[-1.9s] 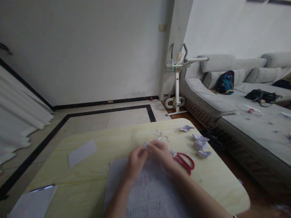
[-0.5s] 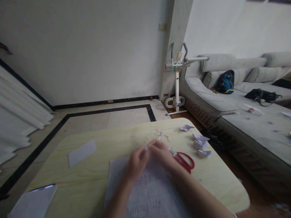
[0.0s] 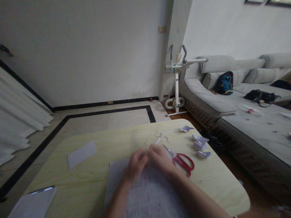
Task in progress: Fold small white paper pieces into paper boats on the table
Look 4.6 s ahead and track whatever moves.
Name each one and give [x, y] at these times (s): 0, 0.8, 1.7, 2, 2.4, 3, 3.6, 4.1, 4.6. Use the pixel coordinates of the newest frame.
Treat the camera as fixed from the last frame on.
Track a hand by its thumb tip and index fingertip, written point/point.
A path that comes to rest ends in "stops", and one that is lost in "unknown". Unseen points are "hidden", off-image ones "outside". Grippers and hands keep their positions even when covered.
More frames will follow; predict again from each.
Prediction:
left hand: [149, 154]/[148, 160] [147, 150]/[147, 155] [146, 148]/[146, 153] [149, 151]/[148, 157] [145, 147]/[146, 149] [145, 148]/[145, 148] [144, 147]/[145, 148] [143, 145]/[145, 147] [141, 145]/[141, 145]
right hand: [148, 151]/[151, 157] [148, 148]/[150, 156] [147, 150]/[149, 154] [150, 145]/[151, 150] [147, 148]/[148, 152] [148, 147]/[147, 148] [149, 146]/[148, 148] [150, 146]/[149, 148] [149, 149]/[147, 146]

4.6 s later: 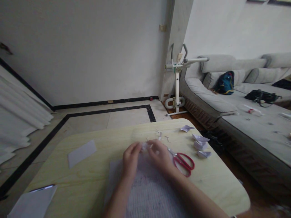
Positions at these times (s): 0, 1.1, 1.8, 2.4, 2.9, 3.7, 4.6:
small white folded paper boat: [145, 147] [146, 148] [147, 145] [149, 142] [147, 146] [144, 144] [144, 145]
left hand: [141, 145]/[141, 144] [142, 145]/[142, 145] [144, 146]/[146, 146] [145, 146]/[146, 144] [147, 147]/[148, 145] [145, 148]/[147, 146] [144, 149]/[147, 151]

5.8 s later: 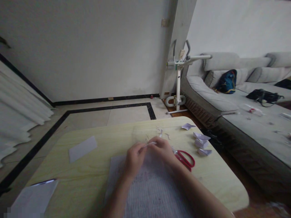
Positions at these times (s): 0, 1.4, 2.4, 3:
left hand: [147, 147]/[149, 149] [146, 145]/[147, 146] [143, 143]/[143, 144] [144, 144]/[143, 142]

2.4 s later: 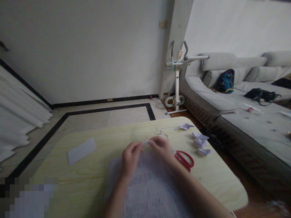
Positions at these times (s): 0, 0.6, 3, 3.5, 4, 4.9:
small white folded paper boat: [146, 144] [146, 145] [143, 145] [143, 145] [134, 146] [136, 145]

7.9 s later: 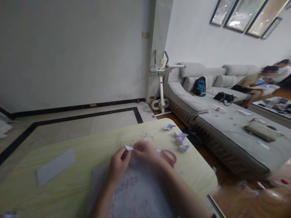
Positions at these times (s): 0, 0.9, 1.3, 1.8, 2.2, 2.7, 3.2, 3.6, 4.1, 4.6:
left hand: [131, 151]/[132, 152] [129, 151]/[128, 156] [130, 152]/[130, 154] [129, 154]/[130, 153] [132, 156]/[133, 153] [130, 155]/[132, 152] [128, 154]/[131, 148] [127, 153]/[130, 145] [128, 153]/[130, 146] [130, 152]/[133, 147]

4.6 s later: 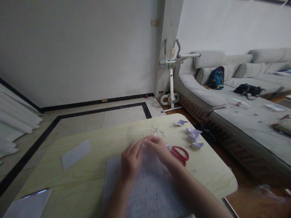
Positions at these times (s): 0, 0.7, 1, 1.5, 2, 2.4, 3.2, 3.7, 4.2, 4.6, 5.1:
small white folded paper boat: [144, 145] [145, 145] [146, 144] [145, 141] [195, 134] [196, 137] [199, 143] [199, 145] [199, 148] stops
right hand: [144, 142]/[144, 144] [145, 143]/[144, 145] [146, 143]/[145, 145] [146, 141]/[145, 143] [196, 136]/[197, 139] [200, 140]/[200, 143] [204, 142]/[203, 145] [205, 144]/[205, 148] [201, 146]/[204, 151] [198, 147]/[202, 152] [200, 148]/[203, 153]

